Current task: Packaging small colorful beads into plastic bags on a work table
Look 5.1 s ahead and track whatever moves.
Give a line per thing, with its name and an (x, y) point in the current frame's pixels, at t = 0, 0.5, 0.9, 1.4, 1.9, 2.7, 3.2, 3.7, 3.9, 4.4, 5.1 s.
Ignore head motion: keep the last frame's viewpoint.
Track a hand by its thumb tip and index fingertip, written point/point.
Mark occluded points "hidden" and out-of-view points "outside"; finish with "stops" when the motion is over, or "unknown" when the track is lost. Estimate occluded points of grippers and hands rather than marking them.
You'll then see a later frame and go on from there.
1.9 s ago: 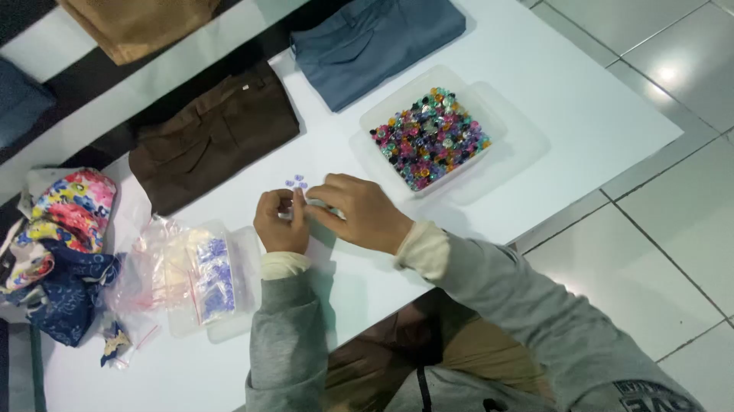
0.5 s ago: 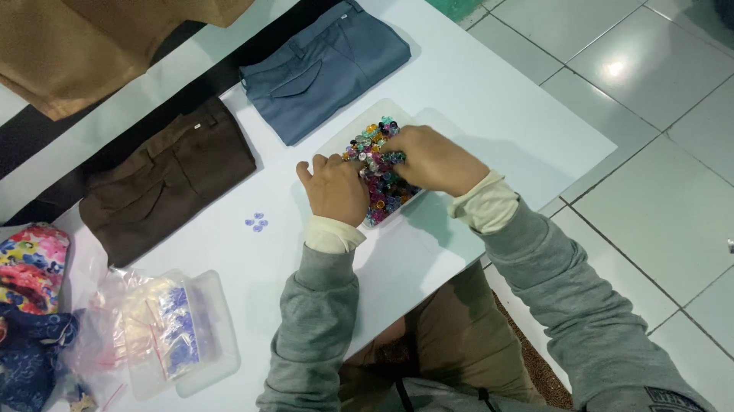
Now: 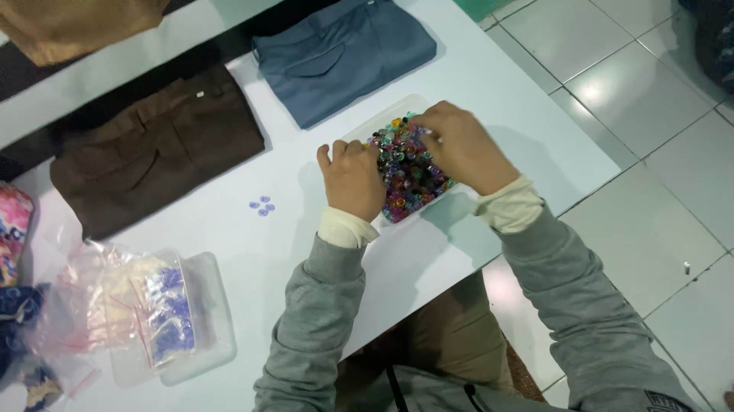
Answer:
left hand: (367, 171)/(375, 162) (368, 171)/(373, 163) (402, 155)/(397, 150) (390, 163)/(394, 149) (387, 164)/(397, 148) (366, 175)/(377, 161) (368, 173)/(380, 164) (366, 165)/(375, 152) (361, 157)/(369, 144) (364, 152)/(370, 134) (279, 232)/(275, 217)
right hand: (423, 135)/(408, 122) (411, 159)/(398, 152) (415, 158)/(397, 114) (440, 157)/(429, 134) (414, 144)/(403, 138) (411, 156)/(396, 150) (411, 169)/(409, 172) (413, 151)/(398, 144) (396, 161)/(382, 157) (390, 145)/(382, 137) (291, 232)/(280, 226)

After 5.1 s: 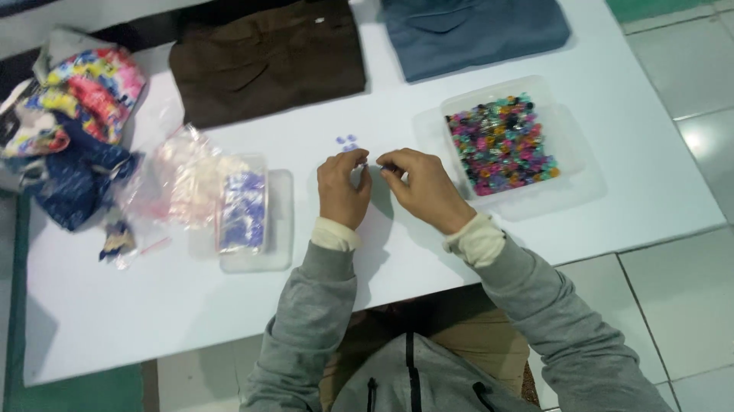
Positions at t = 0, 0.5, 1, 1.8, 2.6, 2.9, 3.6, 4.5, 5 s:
purple bead: (367, 164) (354, 162) (350, 159) stops
left hand: (364, 171)/(367, 155) (353, 172)/(349, 158) (347, 167)/(345, 158) (378, 189)/(371, 178) (490, 170)/(490, 172) (482, 145)/(491, 143) (484, 136)/(497, 123) (494, 142)/(504, 137) (515, 137)/(520, 130)
right hand: (385, 171)/(376, 162) (363, 171)/(360, 160) (359, 164)/(357, 156) (395, 206)/(392, 193) (531, 185)/(521, 191) (544, 168)/(531, 150) (523, 136)/(514, 136) (539, 124)/(530, 106) (557, 126)/(546, 109)

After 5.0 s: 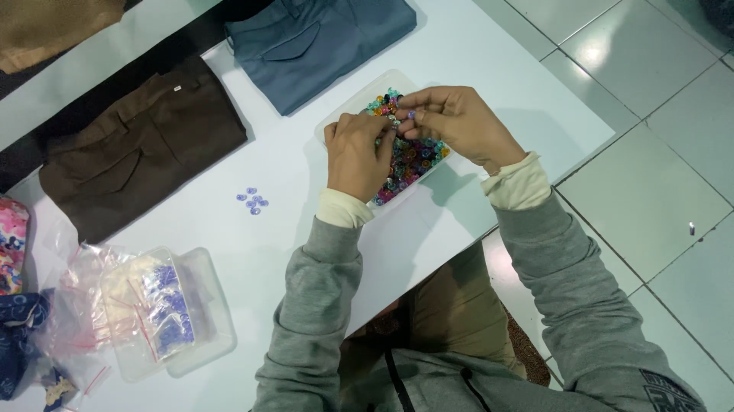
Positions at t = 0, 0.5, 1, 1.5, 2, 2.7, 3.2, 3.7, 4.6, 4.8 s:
small clear zip bag: hidden hidden hidden hidden hidden hidden hidden (76, 366) (88, 231) (138, 186)
purple bead: (411, 114) (371, 131) (289, 198) (262, 221) (259, 221) (250, 230) (243, 237) (243, 237) hidden hidden
left hand: (391, 135)/(392, 128) (364, 145)/(367, 130) (285, 201)/(276, 191) (261, 225)/(260, 224) (262, 227)/(258, 226) (272, 312)/(263, 292) (108, 350)/(82, 372) (95, 377)/(96, 369) (85, 239)/(103, 247) (143, 179)/(152, 185)
right hand: (415, 116)/(399, 103) (373, 133)/(364, 121) (294, 199)/(285, 189) (266, 222)/(259, 218) (265, 218)/(259, 217) (221, 254)/(211, 243) (84, 343)/(54, 346) (81, 352)/(74, 359) (123, 262)/(85, 230) (175, 210)/(148, 197)

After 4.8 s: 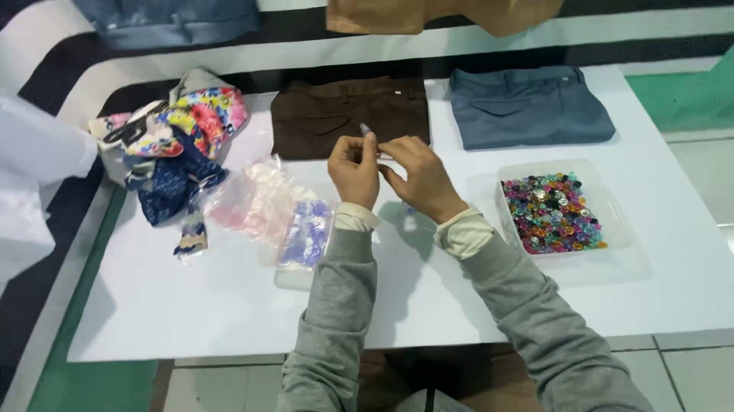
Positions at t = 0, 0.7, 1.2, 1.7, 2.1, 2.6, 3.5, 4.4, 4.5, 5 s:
small clear zip bag: (368, 137) (387, 146) (388, 145) (390, 153) (388, 159) (392, 158) (394, 168) (386, 162) stops
left hand: (370, 135)/(370, 143) (387, 160)/(388, 158) (384, 166)/(385, 157) (387, 166)/(393, 155) (387, 165)/(390, 158) (391, 176)/(393, 154) (398, 181)/(399, 156) (395, 167)/(382, 144) stops
right hand: (380, 167)/(375, 148) (401, 151)/(395, 143) (396, 158)/(390, 153) (391, 171)/(388, 161) (393, 175)/(388, 151) (401, 159)/(394, 152) (402, 162)/(402, 152) (405, 187)/(396, 183) (405, 183)/(398, 176) (394, 146)/(394, 143)

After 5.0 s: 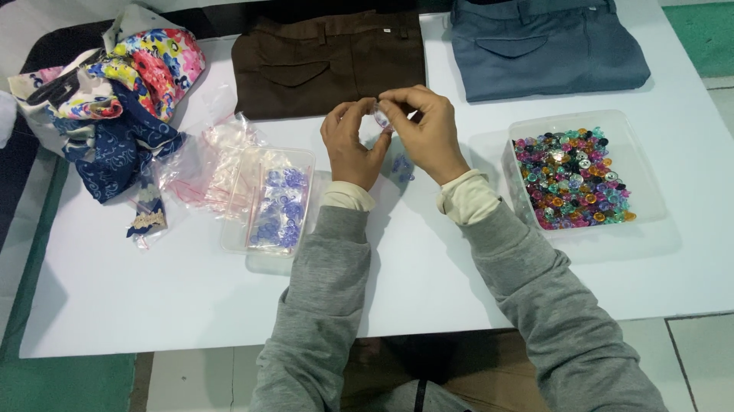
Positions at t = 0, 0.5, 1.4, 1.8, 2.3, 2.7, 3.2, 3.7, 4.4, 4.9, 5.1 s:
left hand: (389, 130)/(373, 103) (404, 134)/(385, 104) (403, 134)/(391, 105) (388, 118)/(371, 93) (390, 120)/(373, 91) (390, 121)/(374, 94) (390, 121)/(373, 95) (400, 129)/(390, 100) (381, 117)/(363, 91) (399, 130)/(388, 101) (391, 123)/(377, 98)
right hand: (382, 100)/(382, 97) (400, 108)/(394, 103) (396, 108)/(391, 104) (399, 141)/(401, 135) (403, 157)/(400, 151) (403, 164)/(397, 159) (402, 160)/(399, 156) (394, 108)/(399, 96) (396, 166)/(400, 157) (404, 106)/(400, 97) (407, 102)/(403, 90)

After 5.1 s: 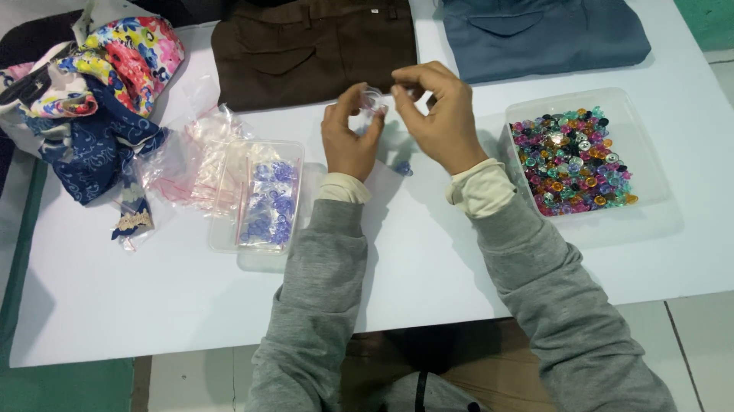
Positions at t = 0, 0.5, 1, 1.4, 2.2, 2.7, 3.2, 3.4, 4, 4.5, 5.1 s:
small clear zip bag: (369, 108) (366, 107) (368, 111) (386, 114) (369, 112) (379, 114) (386, 115) (386, 114) (406, 135) (401, 127) (383, 129)
left hand: (381, 111)/(364, 86) (379, 113)/(362, 89) (381, 116)/(364, 88) (397, 123)/(387, 91) (384, 113)/(368, 90) (385, 120)/(374, 91) (399, 122)/(385, 95) (399, 123)/(388, 95) (401, 128)/(393, 132) (379, 129)/(372, 139) (375, 128)/(368, 132)
right hand: (396, 89)/(391, 77) (393, 170)/(402, 153) (405, 139)/(400, 140) (392, 104)/(393, 92) (406, 109)/(406, 110) (384, 111)/(383, 97) (402, 120)/(385, 101) (395, 118)/(384, 105) (403, 110)/(399, 108) (403, 122)/(406, 103) (397, 128)/(396, 124)

